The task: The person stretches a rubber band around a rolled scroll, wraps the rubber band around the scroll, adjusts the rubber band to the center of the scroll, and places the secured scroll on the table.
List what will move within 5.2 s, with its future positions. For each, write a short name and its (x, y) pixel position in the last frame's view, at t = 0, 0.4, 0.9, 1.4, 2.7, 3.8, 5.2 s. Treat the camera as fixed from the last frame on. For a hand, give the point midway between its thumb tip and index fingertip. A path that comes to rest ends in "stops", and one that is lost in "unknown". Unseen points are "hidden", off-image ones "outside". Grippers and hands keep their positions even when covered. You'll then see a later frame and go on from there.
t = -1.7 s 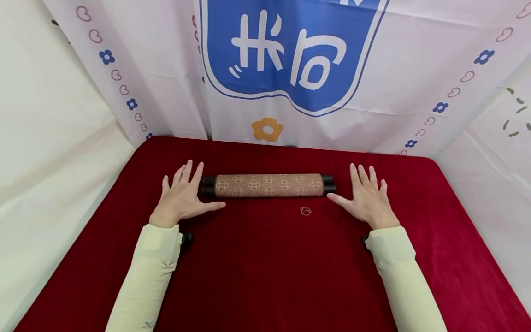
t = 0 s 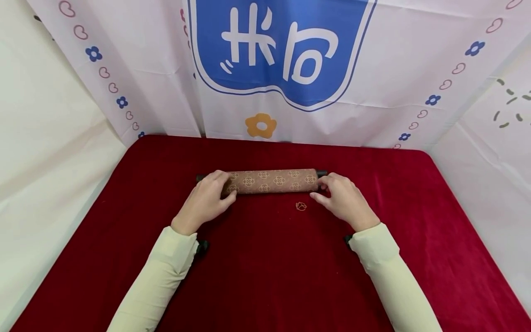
thin tan rubber band: (301, 207) (301, 207) (301, 207) (298, 207) (287, 205) (278, 213) (274, 211)
left hand: (227, 184) (233, 186) (243, 193) (247, 199) (258, 206) (268, 216) (258, 212)
right hand: (308, 192) (301, 199) (296, 205) (296, 209) (282, 209) (273, 216) (273, 213)

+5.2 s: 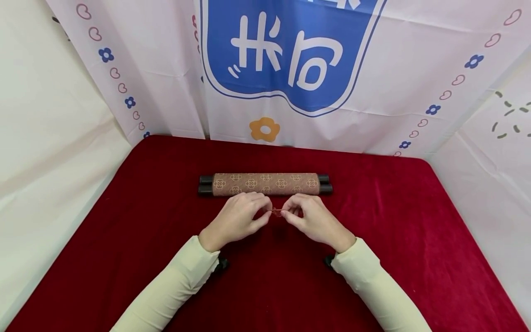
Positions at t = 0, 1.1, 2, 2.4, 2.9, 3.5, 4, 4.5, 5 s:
thin tan rubber band: (276, 212) (265, 211) (275, 215) (273, 212) (274, 210) (301, 205) (317, 208) (338, 210) (342, 207)
left hand: (261, 213) (254, 208) (264, 216) (253, 209) (250, 205) (253, 202) (253, 193) (255, 186) (263, 184)
right hand: (276, 214) (280, 207) (271, 218) (279, 212) (284, 208) (296, 202) (313, 202) (331, 202) (336, 200)

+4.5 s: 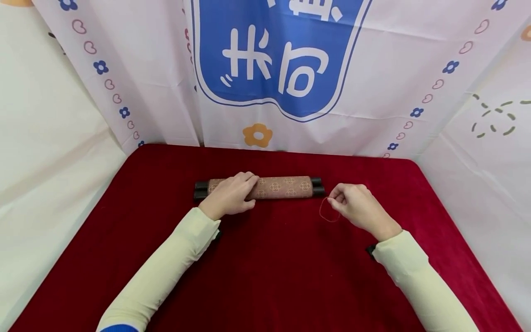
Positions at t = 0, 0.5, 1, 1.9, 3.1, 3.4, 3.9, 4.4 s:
brown patterned rolled scroll: (260, 188) (260, 188) (259, 189) (258, 186) (256, 193) (256, 198) (258, 203) (258, 202)
thin tan rubber band: (329, 210) (333, 207) (335, 206) (340, 204) (339, 199) (341, 198) (336, 199) (330, 197)
left hand: (249, 190) (257, 188) (268, 189) (269, 185) (267, 192) (268, 197) (269, 204) (269, 202)
right hand: (323, 203) (328, 201) (330, 200) (333, 196) (333, 191) (332, 190) (326, 192) (323, 195)

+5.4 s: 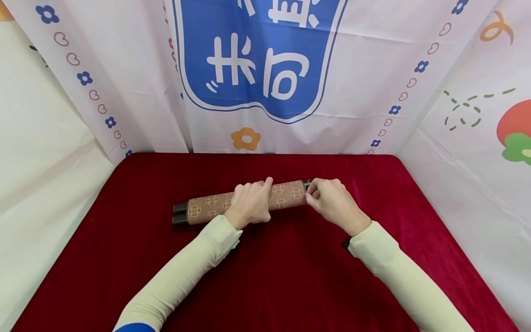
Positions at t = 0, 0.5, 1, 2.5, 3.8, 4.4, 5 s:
brown patterned rolled scroll: (247, 202) (251, 206) (254, 210) (256, 208) (251, 207) (256, 211) (257, 214)
thin tan rubber band: (306, 192) (313, 198) (317, 203) (307, 203) stops
left hand: (261, 198) (263, 204) (267, 208) (270, 206) (267, 199) (270, 205) (275, 211)
right hand: (301, 195) (306, 188) (307, 188) (302, 198) (300, 212) (300, 203) (295, 190)

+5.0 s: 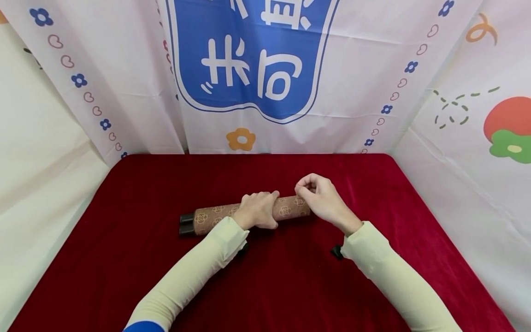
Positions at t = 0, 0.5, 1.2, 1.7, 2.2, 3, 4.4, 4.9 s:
brown patterned rolled scroll: (253, 213) (253, 212) (250, 207) (245, 200) (237, 195) (244, 196) (250, 202) (250, 204)
thin tan rubber band: (298, 200) (297, 195) (302, 202) (305, 211) (303, 200) (295, 203) hidden hidden
left hand: (270, 210) (292, 212) (285, 194) (282, 188) (279, 182) (287, 181) (298, 194) (294, 196)
right hand: (289, 189) (288, 186) (299, 214) (304, 248) (309, 235) (286, 232) (305, 177) (301, 181)

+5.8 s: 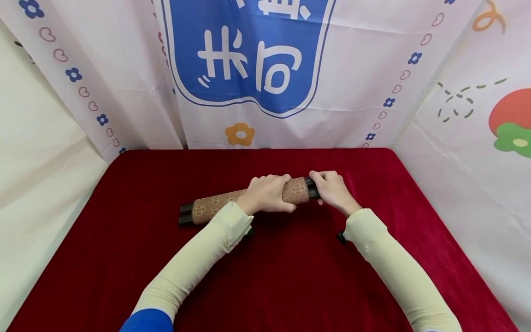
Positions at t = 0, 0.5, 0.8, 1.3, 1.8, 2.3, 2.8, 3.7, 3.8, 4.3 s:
left hand: (286, 197) (299, 192) (289, 194) (290, 193) (272, 201) (281, 198) (284, 195) (262, 202) stops

